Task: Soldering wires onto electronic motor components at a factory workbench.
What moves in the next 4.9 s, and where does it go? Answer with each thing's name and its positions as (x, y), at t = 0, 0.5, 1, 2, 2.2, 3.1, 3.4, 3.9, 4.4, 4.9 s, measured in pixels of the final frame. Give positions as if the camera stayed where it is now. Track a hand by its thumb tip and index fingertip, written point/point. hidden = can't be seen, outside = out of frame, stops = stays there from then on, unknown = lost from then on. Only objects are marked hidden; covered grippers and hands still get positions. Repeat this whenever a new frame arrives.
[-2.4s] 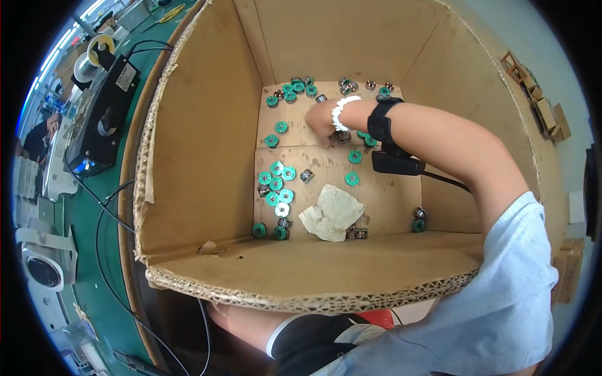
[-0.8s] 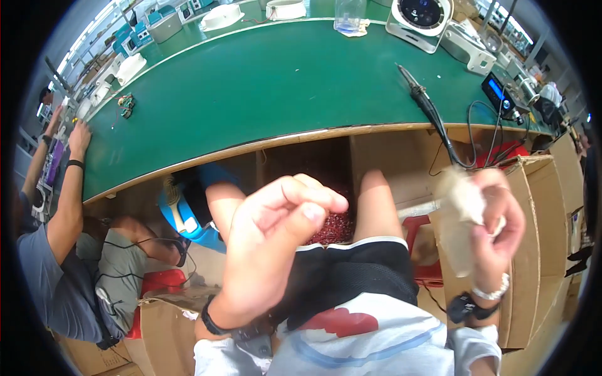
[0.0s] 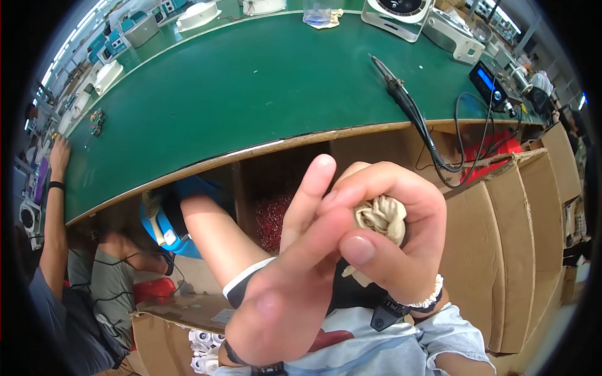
crumpled beige tissue: (380, 221) (376, 213) (376, 210) (378, 212) (381, 215) (378, 235) (382, 232) (383, 233) (369, 222) (370, 221)
left hand: (258, 308)/(344, 198) (248, 305)/(351, 198) (251, 286)/(346, 199) unknown
right hand: (343, 247)/(332, 190) (341, 233)/(333, 197) (339, 222)/(338, 195) (343, 221)/(355, 198) (339, 227)/(355, 201) (327, 263)/(339, 206) (327, 255)/(341, 213) (329, 251)/(339, 213) (325, 254)/(327, 215) (331, 238)/(335, 206)

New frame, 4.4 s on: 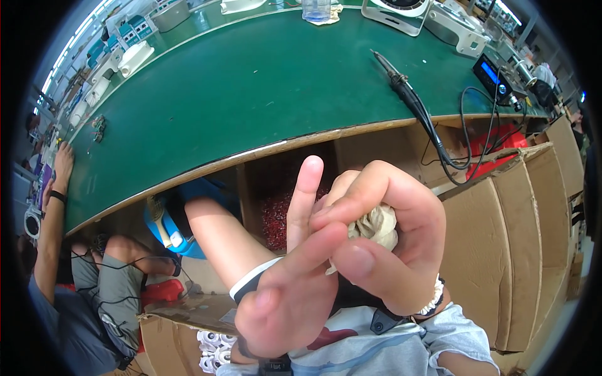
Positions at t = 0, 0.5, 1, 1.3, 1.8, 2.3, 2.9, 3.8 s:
crumpled beige tissue: (374, 227) (375, 225) (300, 215) (284, 211) (295, 228) (302, 231) (307, 237) (330, 220)
left hand: (239, 310)/(335, 225) (258, 309)/(333, 206) (213, 261)/(263, 193) (218, 249)/(249, 187) (209, 268)/(237, 197) (220, 286)/(278, 210) (223, 281)/(284, 208) (277, 225)/(293, 208)
right hand: (328, 265)/(330, 223) (334, 247)/(338, 212) (256, 221)/(260, 204) (251, 208)/(250, 200) (291, 228)/(297, 185) (276, 239)/(299, 210) (281, 238)/(306, 211) (310, 201)/(325, 191)

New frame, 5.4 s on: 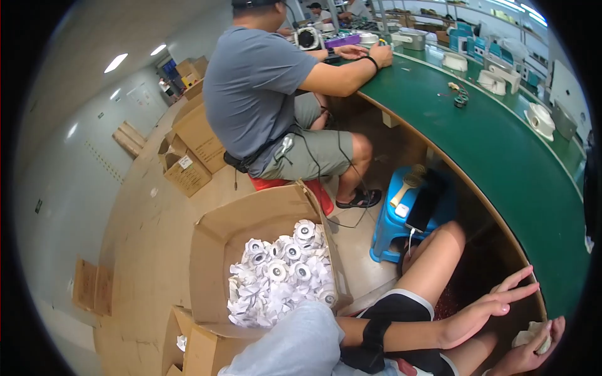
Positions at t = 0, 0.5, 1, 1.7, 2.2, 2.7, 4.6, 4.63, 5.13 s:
crumpled beige tissue: (533, 337) (539, 344) (537, 351) (534, 357) (533, 358) (530, 358) hidden hidden hidden
left hand: (505, 310)/(535, 287) (521, 296)/(543, 298) (519, 326)/(545, 312) (527, 347)/(550, 324) unknown
right hand: (551, 319)/(561, 315) (535, 321)/(548, 317) (537, 330)/(550, 325) (540, 333)/(544, 335) (533, 338)/(544, 335) (537, 335)/(542, 339) (519, 358)/(539, 349) (521, 359)/(540, 348) (525, 352)/(542, 346)

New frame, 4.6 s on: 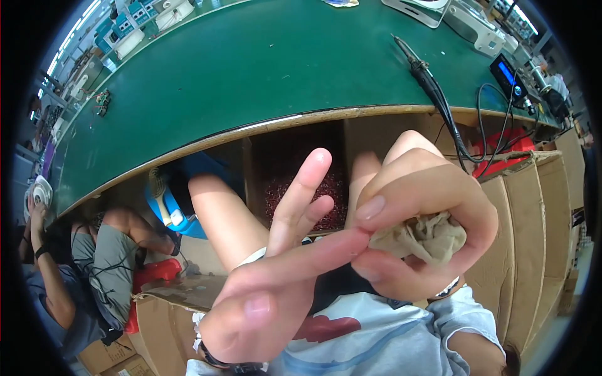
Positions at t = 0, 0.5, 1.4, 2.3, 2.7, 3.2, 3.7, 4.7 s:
crumpled beige tissue: (425, 238) (418, 247) (426, 245) (338, 219) (344, 236) (344, 233) (354, 261) (331, 252)
left hand: (259, 312)/(357, 227) (250, 320)/(320, 213) (257, 324)/(341, 219) (222, 287)/(280, 186) (237, 306)/(276, 191) (237, 331)/(290, 209) (223, 352)/(301, 252) (238, 283)/(253, 287)
right hand: (349, 270)/(379, 203) (331, 269)/(371, 211) (338, 283)/(371, 219) (276, 224)/(284, 188) (295, 209)/(295, 203) (317, 200)/(317, 201) (327, 216)/(323, 211) (270, 286)/(264, 242)

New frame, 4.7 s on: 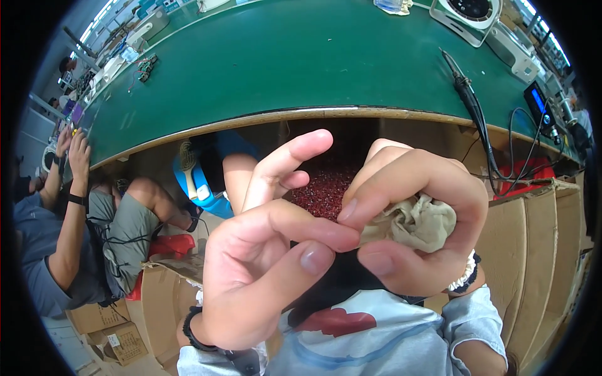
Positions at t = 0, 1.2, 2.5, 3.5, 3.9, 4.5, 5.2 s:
crumpled beige tissue: (418, 223) (373, 193) (375, 207) (372, 197) (375, 187) (377, 202) (365, 202)
left hand: (332, 247)/(331, 257) (297, 204)/(310, 205) (304, 188)/(310, 179) (301, 187)/(310, 179) (305, 187)/(314, 182) (319, 184)/(326, 180) (318, 188)/(325, 182)
right hand: (354, 254)/(358, 210) (318, 199)/(341, 200) (332, 186)/(344, 182) (328, 182)/(343, 180) (332, 178)/(344, 177) (340, 179)/(351, 169) (345, 174)/(354, 169)

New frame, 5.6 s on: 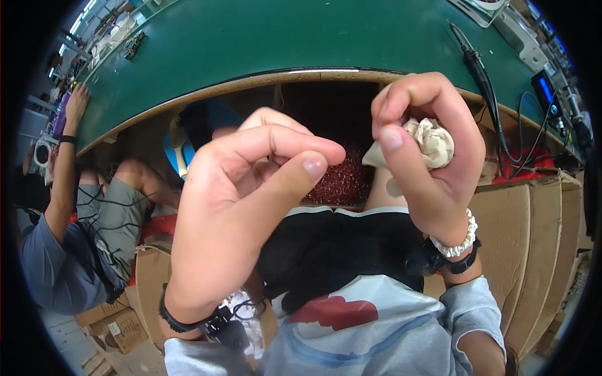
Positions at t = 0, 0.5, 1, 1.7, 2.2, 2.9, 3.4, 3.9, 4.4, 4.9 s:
crumpled beige tissue: (425, 145) (424, 185) (417, 181) (405, 165) (432, 151) (439, 139) (444, 155) (439, 163) (411, 166) (396, 139)
left hand: (321, 164)/(332, 161) (301, 165)/(334, 142) (346, 189)/(336, 184) (356, 170)/(341, 174) (340, 170)/(370, 139) (328, 186)/(364, 135) (372, 175)/(389, 140) (369, 158)/(379, 163) (313, 134)/(328, 126) (294, 131)/(303, 124)
right hand: (383, 139)/(391, 114) (400, 188)/(443, 134) (377, 182)/(447, 143) (368, 160)/(374, 141) (440, 111)/(431, 100) (435, 97)/(436, 97) (397, 141)/(400, 140) (387, 151)/(406, 153) (403, 121)/(400, 124) (412, 146)/(409, 100)

